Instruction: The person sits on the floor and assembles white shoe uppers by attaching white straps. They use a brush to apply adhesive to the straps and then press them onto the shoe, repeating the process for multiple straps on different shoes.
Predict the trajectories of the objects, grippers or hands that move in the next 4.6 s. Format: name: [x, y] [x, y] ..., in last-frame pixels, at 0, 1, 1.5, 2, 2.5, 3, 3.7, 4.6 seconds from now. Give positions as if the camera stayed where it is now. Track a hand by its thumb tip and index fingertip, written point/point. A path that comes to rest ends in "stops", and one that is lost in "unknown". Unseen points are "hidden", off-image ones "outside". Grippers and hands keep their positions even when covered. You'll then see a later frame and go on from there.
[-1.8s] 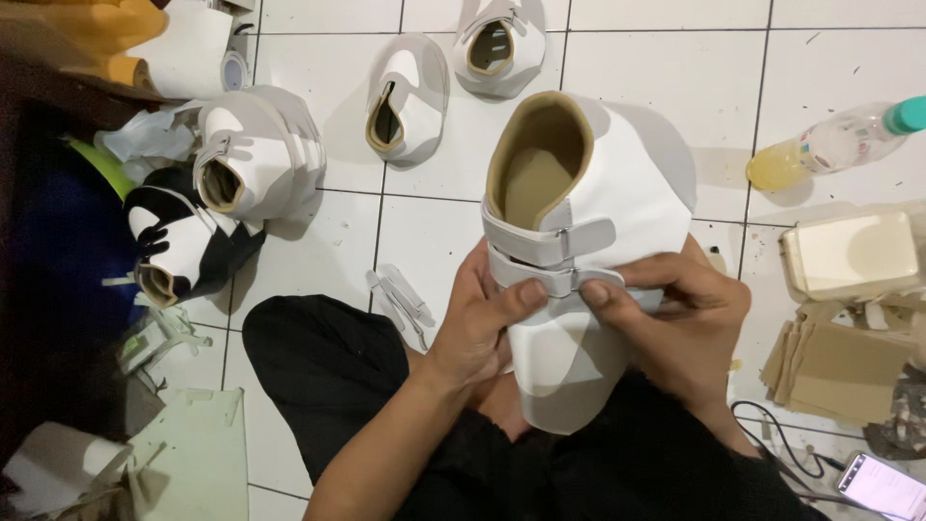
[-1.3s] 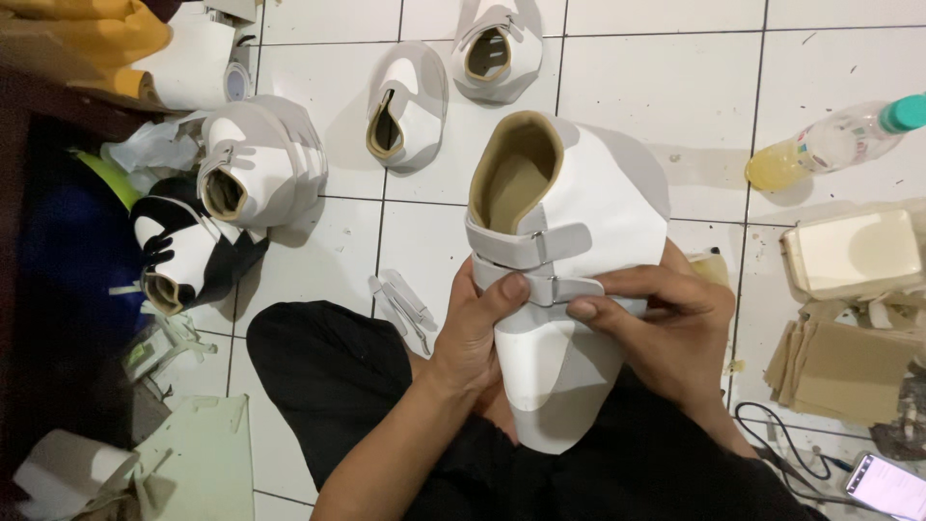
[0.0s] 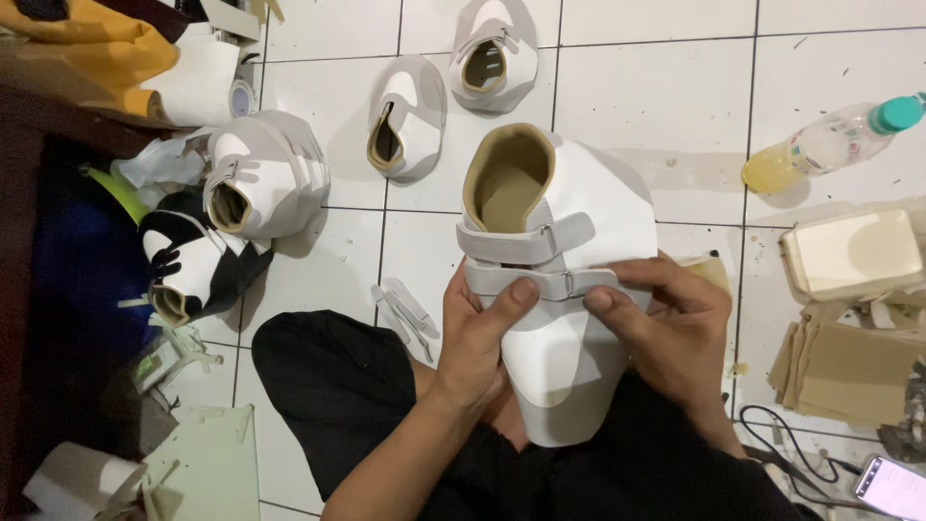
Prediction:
white shoe upper with two straps: [554, 272] [545, 276] [548, 285] [547, 295] [564, 290] [563, 289] [565, 286] [538, 273]
left hand: [544, 284]/[529, 253] [534, 290]/[505, 249] [530, 290]/[519, 252] [526, 305]/[486, 252] [534, 309]/[520, 251] [543, 304]/[526, 244] [551, 299]/[530, 251] [530, 294]/[471, 259]
right hand: [599, 300]/[607, 279] [587, 320]/[605, 307] [597, 307]/[615, 300] [597, 324]/[617, 314] [594, 334]/[620, 321] [593, 317]/[615, 310] [603, 306]/[622, 303] [580, 306]/[586, 309]

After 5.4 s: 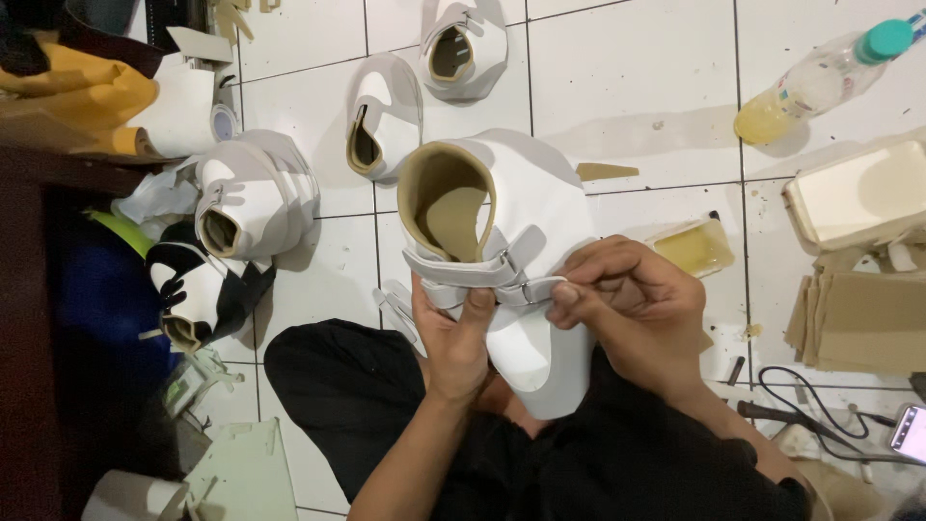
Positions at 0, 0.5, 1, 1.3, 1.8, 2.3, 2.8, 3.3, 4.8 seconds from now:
white shoe upper with two straps: [502, 263] [511, 278] [520, 276] [523, 281] [530, 283] [531, 283] [529, 279] [530, 279] [522, 274]
left hand: [485, 293]/[449, 244] [486, 311]/[443, 253] [495, 298]/[475, 246] [493, 294]/[482, 251] [499, 303]/[485, 254] [500, 299]/[488, 253] [497, 292]/[490, 252] [496, 291]/[490, 253] [453, 254]/[492, 234]
right hand: [560, 296]/[574, 292] [569, 321]/[582, 316] [577, 298]/[583, 299] [580, 295]/[587, 296] [590, 307]/[600, 304] [588, 302]/[601, 301] [587, 290]/[598, 290] [584, 286]/[598, 288] [590, 256]/[550, 236]

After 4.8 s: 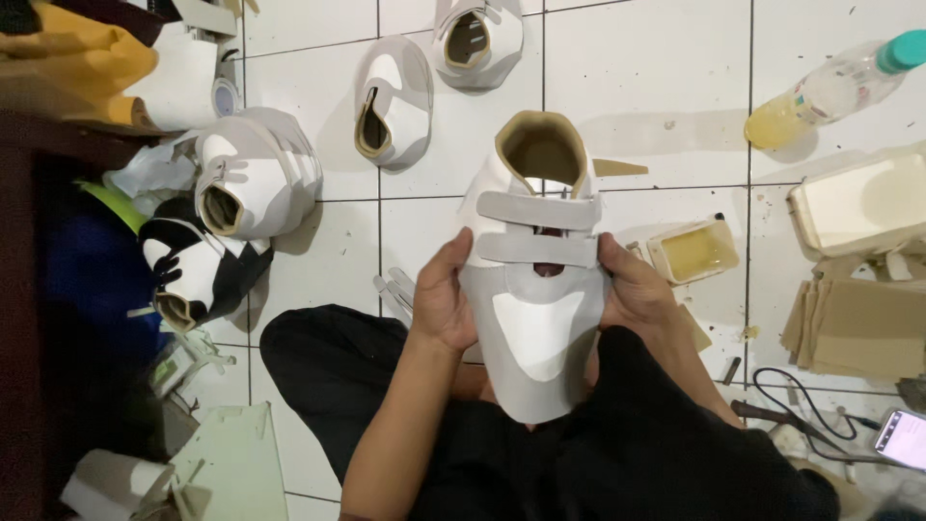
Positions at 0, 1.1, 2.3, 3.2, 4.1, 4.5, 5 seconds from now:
white shoe upper with two straps: [535, 263] [507, 261] [569, 236] [528, 265] [550, 275] [486, 275] outside
left hand: [469, 239]/[508, 222] [469, 245]/[478, 220] [522, 289]/[500, 255] [456, 265]/[495, 252] [439, 253]/[442, 233] [449, 267]/[453, 258] [472, 22]/outside
right hand: [604, 248]/[563, 227] [584, 247]/[539, 237] [534, 281]/[557, 242] [539, 276]/[548, 239] [602, 256]/[582, 252] [483, 328]/[478, 293] [538, 293]/[524, 279]

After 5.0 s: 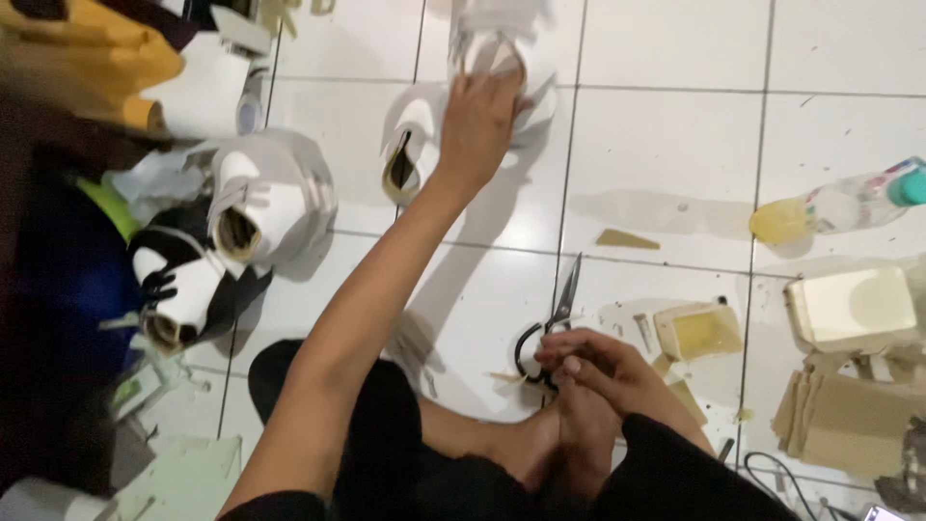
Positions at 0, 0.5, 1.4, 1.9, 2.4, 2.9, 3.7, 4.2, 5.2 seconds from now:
white shoe upper with two straps: [499, 51] [513, 77] [154, 156] [244, 192] [252, 225] [259, 231] stops
white strap: hidden hidden hidden hidden hidden hidden [379, 331] [364, 323] [503, 344]
small white glue tube: [644, 333] [644, 333] [644, 333] [644, 333] [644, 333] [644, 333] [650, 355] [732, 350] [726, 329]
left hand: [528, 105]/[523, 85] [508, 127]/[512, 116] [178, 275]/[166, 236] [283, 254]/[242, 243] [265, 257]/[205, 246] [473, 373]/[470, 353] [384, 336]/[365, 333] [371, 320]/[366, 323] [502, 321]/[516, 315]
right hand: [567, 371]/[550, 353] [571, 362]/[553, 350] [556, 365]/[540, 357] [552, 366]/[541, 350] [573, 373]/[578, 379] [601, 394]/[604, 398] [641, 366]/[657, 359] [735, 371]/[745, 357] [715, 338]/[731, 335]

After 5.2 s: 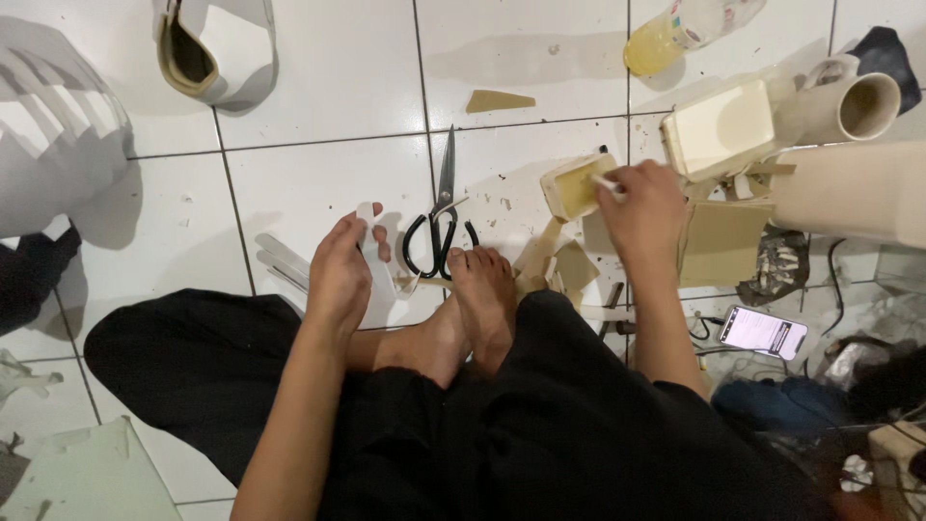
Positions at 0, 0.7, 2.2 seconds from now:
white strap: [370, 253] [413, 232] [427, 147]
small white glue tube: [606, 184] [641, 240] [695, 228]
left hand: [362, 227]/[379, 217] [416, 210]/[436, 207] [414, 141]/[425, 177]
right hand: [597, 196]/[611, 189] [631, 241]/[643, 235] [699, 227]/[709, 226]

